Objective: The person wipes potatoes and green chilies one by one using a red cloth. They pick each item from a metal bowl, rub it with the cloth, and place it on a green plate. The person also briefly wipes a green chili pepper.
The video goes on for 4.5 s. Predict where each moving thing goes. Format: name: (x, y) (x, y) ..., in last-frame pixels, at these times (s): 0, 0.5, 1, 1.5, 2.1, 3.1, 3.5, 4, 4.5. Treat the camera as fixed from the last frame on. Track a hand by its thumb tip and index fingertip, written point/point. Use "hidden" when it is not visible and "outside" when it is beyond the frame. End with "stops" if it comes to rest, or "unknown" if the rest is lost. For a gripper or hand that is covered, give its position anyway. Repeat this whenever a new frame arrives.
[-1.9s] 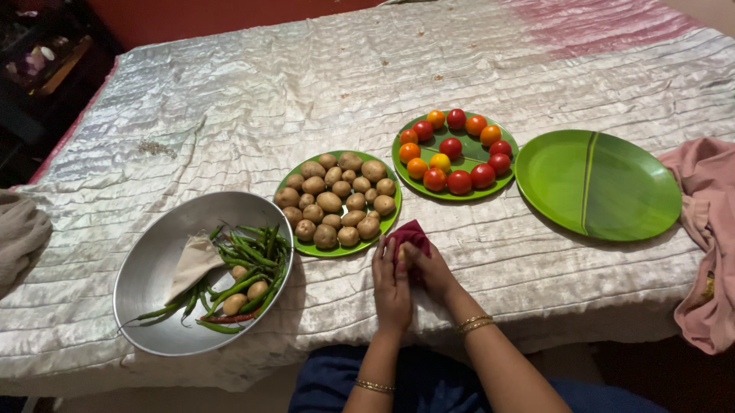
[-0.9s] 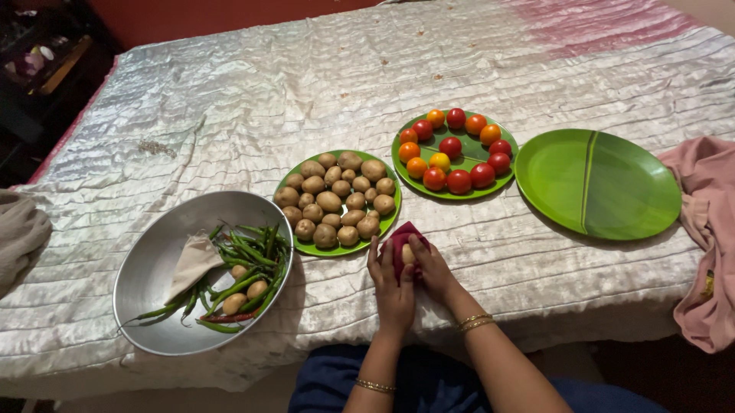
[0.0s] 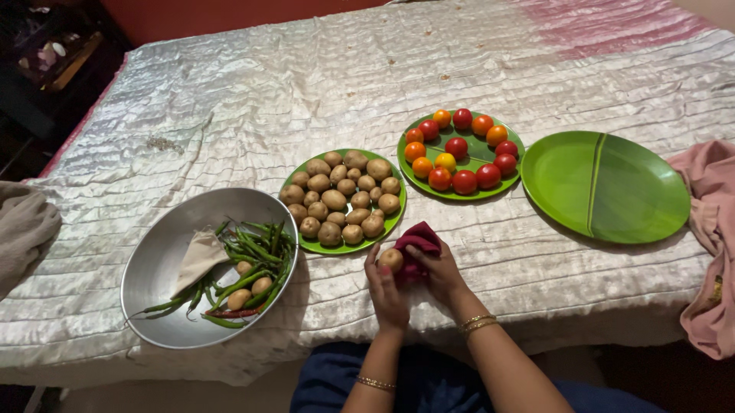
dark red cloth: (417, 244) (414, 244) (408, 240) (422, 237) (419, 238) (425, 250) (430, 260) (427, 270) (437, 266)
small brown potato: (390, 260) (374, 250) (398, 250) (402, 252) (338, 203) (339, 211) stops
left hand: (384, 267)/(380, 247) (361, 260)/(377, 249) (401, 262)/(388, 243) (412, 266)/(393, 245) (346, 216)/(325, 201) (432, 409)/(444, 404) outside outside outside
right hand: (410, 249)/(410, 238) (419, 241)/(414, 235) (390, 259)/(401, 229) (416, 235)/(410, 233) (411, 239)/(413, 237) (426, 244)/(421, 246) (429, 255)/(427, 251) (425, 267)/(421, 259) (434, 262)/(429, 257)

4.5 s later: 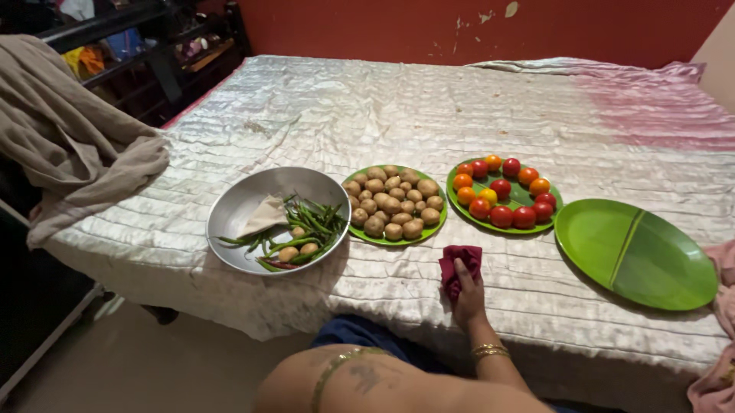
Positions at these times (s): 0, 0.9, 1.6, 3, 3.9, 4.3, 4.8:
dark red cloth: (459, 267) (452, 277) (446, 266) (451, 270) (428, 255) stops
small brown potato: (288, 255) (288, 255) (288, 255) (267, 240) (411, 265) stops
left hand: (506, 399)/(515, 392) outside/(521, 405) (370, 297)/(367, 284) (278, 241)/(259, 237) (412, 263)/(411, 268) stops
right hand: (459, 262)/(455, 259) (451, 270)/(449, 264) (440, 264)/(440, 260) (445, 268)/(444, 264) (419, 259)/(422, 254) stops

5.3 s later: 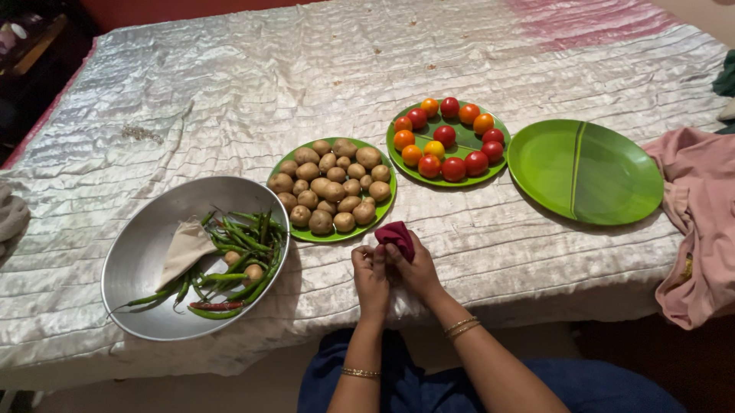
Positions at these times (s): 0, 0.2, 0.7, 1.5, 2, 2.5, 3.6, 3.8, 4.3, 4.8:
dark red cloth: (395, 239) (397, 238) (414, 230) (406, 230) (417, 227) (413, 228) stops
small brown potato: (380, 252) (382, 252) (398, 250) (401, 246) (404, 244) (397, 245) (396, 246) (395, 247) stops
left hand: (379, 248)/(376, 253) (381, 248)/(378, 251) (395, 251)/(394, 237) (401, 256)/(396, 241) (398, 254)/(394, 243) (401, 258)/(390, 242) (397, 260)/(391, 244) (394, 260)/(388, 244) (389, 260)/(385, 242) (390, 252)/(386, 239)
right hand: (389, 247)/(392, 234) (389, 246)/(393, 231) (408, 234)/(406, 227) (410, 233)/(402, 239) (415, 230)/(409, 228) (408, 233)/(403, 231) (405, 234)/(401, 229) (404, 236)/(401, 230) (399, 239)/(398, 233) (399, 242)/(400, 224)

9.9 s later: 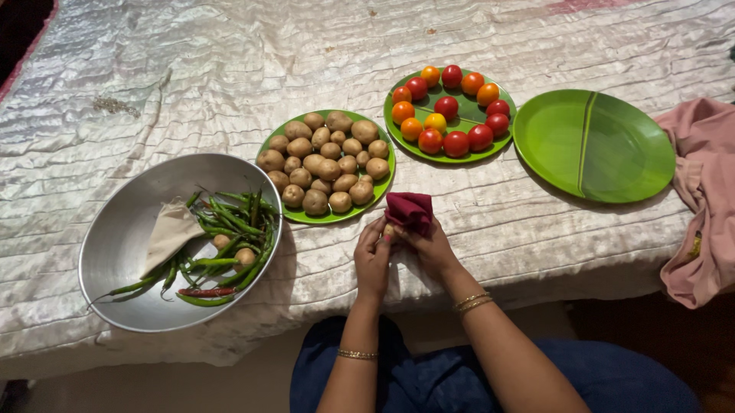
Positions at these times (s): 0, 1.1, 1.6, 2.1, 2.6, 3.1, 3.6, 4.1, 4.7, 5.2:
dark red cloth: (410, 211) (399, 218) (404, 216) (398, 220) (402, 215) (402, 217) (405, 212) (402, 215) (406, 212) (400, 214)
left hand: (388, 234)/(390, 216) (377, 226)/(385, 218) (396, 231)/(391, 235) (379, 230)/(384, 228) (386, 227)/(389, 233) (377, 229)/(386, 218) (391, 231)/(387, 224) stops
right hand: (399, 230)/(398, 211) (387, 240)/(392, 207) (398, 221)/(397, 213) (380, 242)/(389, 209) (397, 223)/(394, 214) (385, 235)/(394, 207) (406, 216)/(396, 219) (392, 228)/(393, 212) (404, 217)/(394, 220) (395, 225)/(390, 215)

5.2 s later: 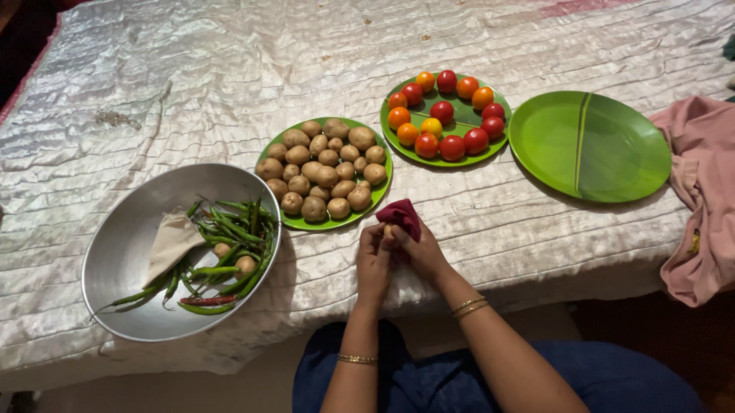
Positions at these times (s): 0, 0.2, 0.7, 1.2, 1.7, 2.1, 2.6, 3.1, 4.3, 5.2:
small brown potato: (389, 233) (392, 236) (386, 237) (394, 237) (386, 237) (381, 232) (389, 233) (383, 230) (307, 191) (313, 197)
left hand: (389, 237)/(386, 227) (382, 234)/(388, 230) (382, 233)/(382, 228) (382, 233)/(382, 228) (372, 233)/(378, 230) (380, 234)/(378, 225) (376, 233)/(384, 223) (380, 233)/(382, 223) (327, 206)/(308, 187) (345, 233)/(336, 209)
right hand: (395, 228)/(390, 219) (398, 224)/(389, 219) (391, 234)/(388, 219) (397, 226)/(388, 222) (380, 249)/(387, 215) (391, 233)/(388, 219) (379, 248)/(389, 214) (386, 235)/(391, 216) (394, 233)/(398, 223) (393, 234)/(398, 219)

